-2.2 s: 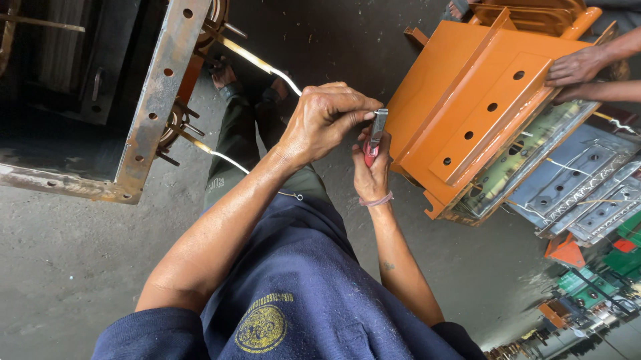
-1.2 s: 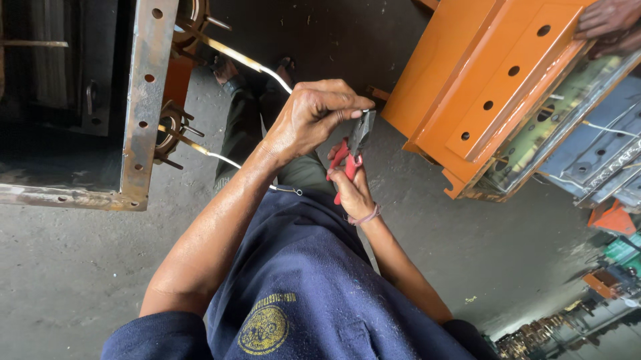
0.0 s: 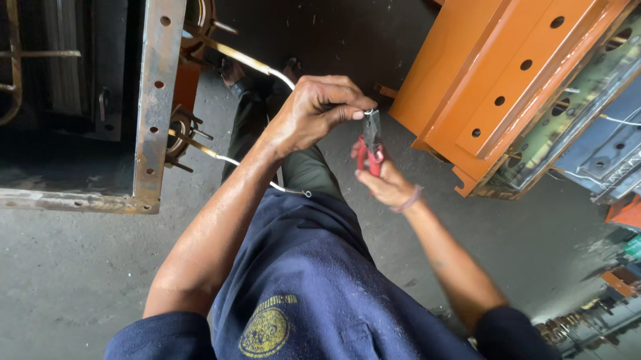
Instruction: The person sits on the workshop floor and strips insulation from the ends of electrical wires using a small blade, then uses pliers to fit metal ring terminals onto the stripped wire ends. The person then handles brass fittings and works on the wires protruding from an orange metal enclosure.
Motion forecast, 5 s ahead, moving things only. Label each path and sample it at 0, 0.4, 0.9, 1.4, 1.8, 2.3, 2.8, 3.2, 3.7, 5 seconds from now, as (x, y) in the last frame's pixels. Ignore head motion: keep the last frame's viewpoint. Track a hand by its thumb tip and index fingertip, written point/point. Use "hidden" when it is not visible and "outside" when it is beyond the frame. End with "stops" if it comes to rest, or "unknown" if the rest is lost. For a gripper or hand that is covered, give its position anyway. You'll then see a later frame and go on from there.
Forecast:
red-handled pliers: (372, 146) (359, 155) (352, 154) (359, 151) (348, 149) (356, 151) (362, 158) (350, 132) (367, 157) (362, 175)
white-sleeved lead wire: (282, 77) (282, 83) (282, 82) (280, 82) (283, 82) (284, 83) (282, 85) (282, 78) (286, 81) (293, 96)
left hand: (362, 116)/(373, 104) (362, 122)/(370, 113) (357, 120)/(363, 113) (351, 120)/(359, 113) (353, 115)/(359, 106) (352, 116)/(355, 110) (352, 118)/(352, 116) (358, 107)/(362, 97) (364, 112)/(369, 103) (359, 126)/(367, 118)
right hand: (358, 176)/(356, 147) (331, 178)/(336, 165) (331, 173)/(335, 151) (343, 177)/(342, 153) (324, 166)/(331, 147) (337, 177)/(338, 150) (349, 200)/(342, 177) (327, 130)/(341, 117) (351, 159)/(357, 147) (350, 190)/(346, 179)

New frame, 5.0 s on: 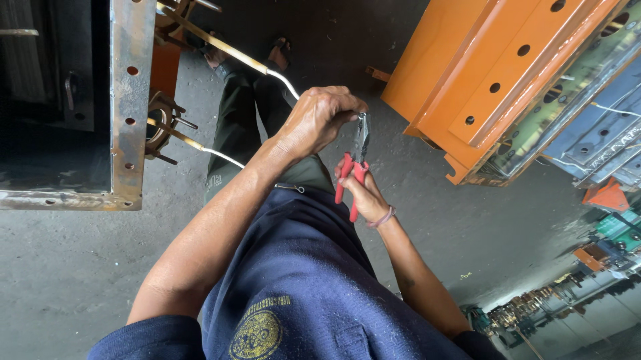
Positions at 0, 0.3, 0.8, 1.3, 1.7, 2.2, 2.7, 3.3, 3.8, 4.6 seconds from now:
red-handled pliers: (357, 165) (369, 169) (367, 177) (393, 157) (396, 125) (432, 52) outside outside outside outside
white-sleeved lead wire: (283, 80) (280, 79) (278, 81) (268, 59) (264, 70) stops
left hand: (355, 115)/(364, 106) (351, 120)/(358, 115) (350, 119)/(362, 114) (370, 103)/(361, 91) outside outside outside outside outside outside
right hand: (344, 181)/(339, 168) (360, 190)/(355, 181) (359, 187)/(354, 179) (368, 169)/(372, 165) (380, 140)/(377, 139) (414, 70)/(410, 69) (435, 10)/outside outside outside outside

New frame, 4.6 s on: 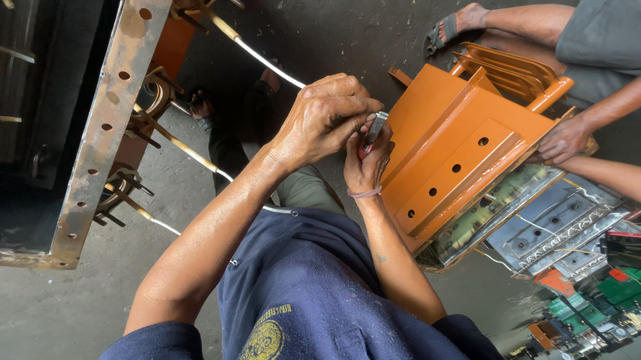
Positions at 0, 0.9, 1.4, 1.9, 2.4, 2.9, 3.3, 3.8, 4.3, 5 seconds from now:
red-handled pliers: (372, 135) (356, 158) (349, 159) (357, 155) (350, 160) (363, 163) (356, 165) (350, 158) (357, 166) (353, 162)
left hand: (369, 121)/(379, 109) (368, 125)/(380, 114) (368, 127)/(378, 117) (359, 126)/(369, 116) (360, 128)/(369, 120) (356, 131)/(365, 122) (355, 133)/(363, 125) (353, 126)/(362, 118) (348, 129)/(355, 126) (350, 125)/(357, 121)
right hand: (354, 133)/(368, 122) (336, 179)/(338, 156) (324, 178)/(331, 155) (338, 178)/(337, 157) (324, 184)/(328, 160) (342, 195)/(346, 182) (336, 192)/(339, 180) (330, 178)/(336, 149) (344, 205)/(350, 189) (334, 197)/(336, 176)

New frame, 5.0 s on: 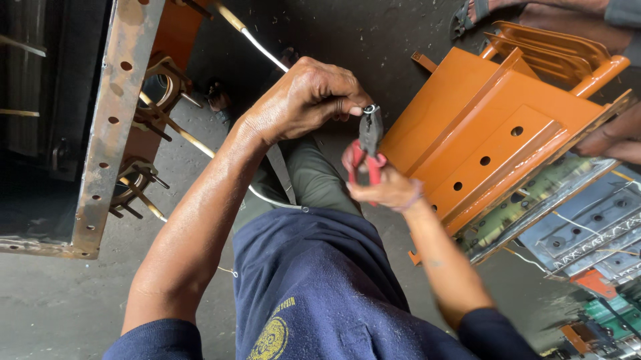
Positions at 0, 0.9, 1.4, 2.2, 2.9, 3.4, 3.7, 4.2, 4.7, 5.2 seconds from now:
red-handled pliers: (369, 152) (374, 83) (376, 154) (373, 163) (378, 165) (378, 164) (378, 157) (395, 135) (405, 131) (417, 132)
white-sleeved lead wire: (271, 57) (270, 49) (278, 49) (283, 65) (286, 68) (286, 67) (282, 66) (275, 63) (275, 64) (286, 58)
left hand: (363, 110)/(371, 106) (365, 79)/(370, 69) (365, 101)/(367, 97) (357, 114)/(357, 109) (357, 115)/(356, 110) (358, 114)/(356, 109) (363, 111)/(362, 101) (362, 122)/(366, 107) (364, 121)/(371, 108) (369, 115)/(359, 112)
right hand: (348, 190)/(350, 168) (344, 58)/(367, 47) (365, 164)/(374, 156) (366, 182)/(359, 164) (372, 184)/(364, 171) (369, 182)/(365, 172) (363, 174)/(368, 174) (395, 157)/(411, 125) (411, 141)/(424, 108) (417, 148)/(427, 118)

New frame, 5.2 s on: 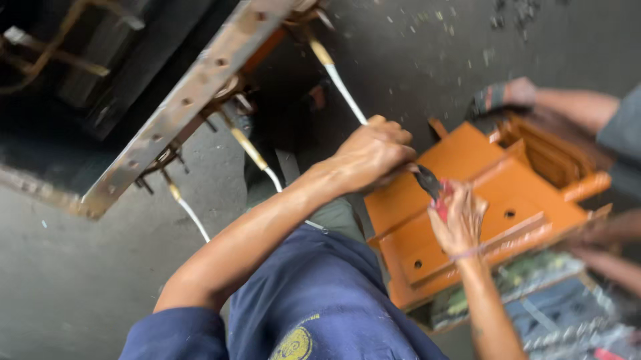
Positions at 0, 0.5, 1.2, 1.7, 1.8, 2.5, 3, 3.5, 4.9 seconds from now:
red-handled pliers: (437, 194) (419, 242) (107, 274) outside outside outside stops
white-sleeved lead wire: (350, 100) (332, 110) (316, 117) stops
left hand: (412, 170)/(404, 166) (378, 211)/(380, 181) (139, 259)/(141, 234) outside outside outside (126, 241)/(123, 203) (106, 231)/(99, 197) (230, 270)/(239, 262)
right hand: (432, 207)/(449, 184) (405, 252)/(408, 238) (182, 311)/(181, 285) (124, 284)/(133, 266) (104, 291)/(112, 273) (174, 246)/(185, 240) (167, 165)/(173, 164) (122, 124)/(143, 121) outside

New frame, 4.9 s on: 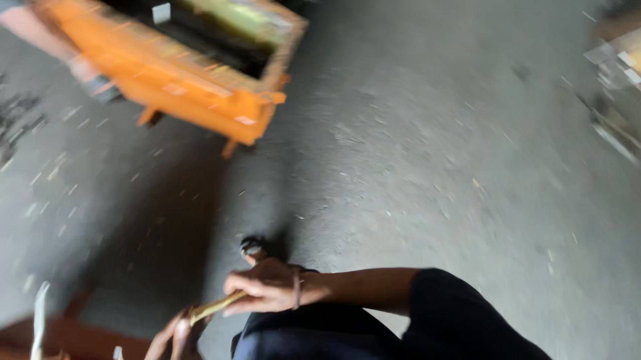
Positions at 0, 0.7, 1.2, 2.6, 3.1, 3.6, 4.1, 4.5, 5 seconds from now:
long brass terminal stud: (217, 305) (195, 318) (213, 316) (201, 335) (171, 283) (104, 350) outside outside (120, 351)
small brass bolt: hidden hidden hidden hidden (143, 358) outside outside outside outside
left hand: (174, 307)/(179, 296) (183, 294)/(191, 295) (188, 332)/(183, 319) (173, 357)/(172, 346) outside/(145, 350) outside outside outside outside
right hand: (232, 316)/(237, 298) (208, 328)/(220, 322) (226, 321)/(228, 312) (209, 325)/(222, 311) (139, 286)/(151, 292) outside outside outside outside/(120, 355)

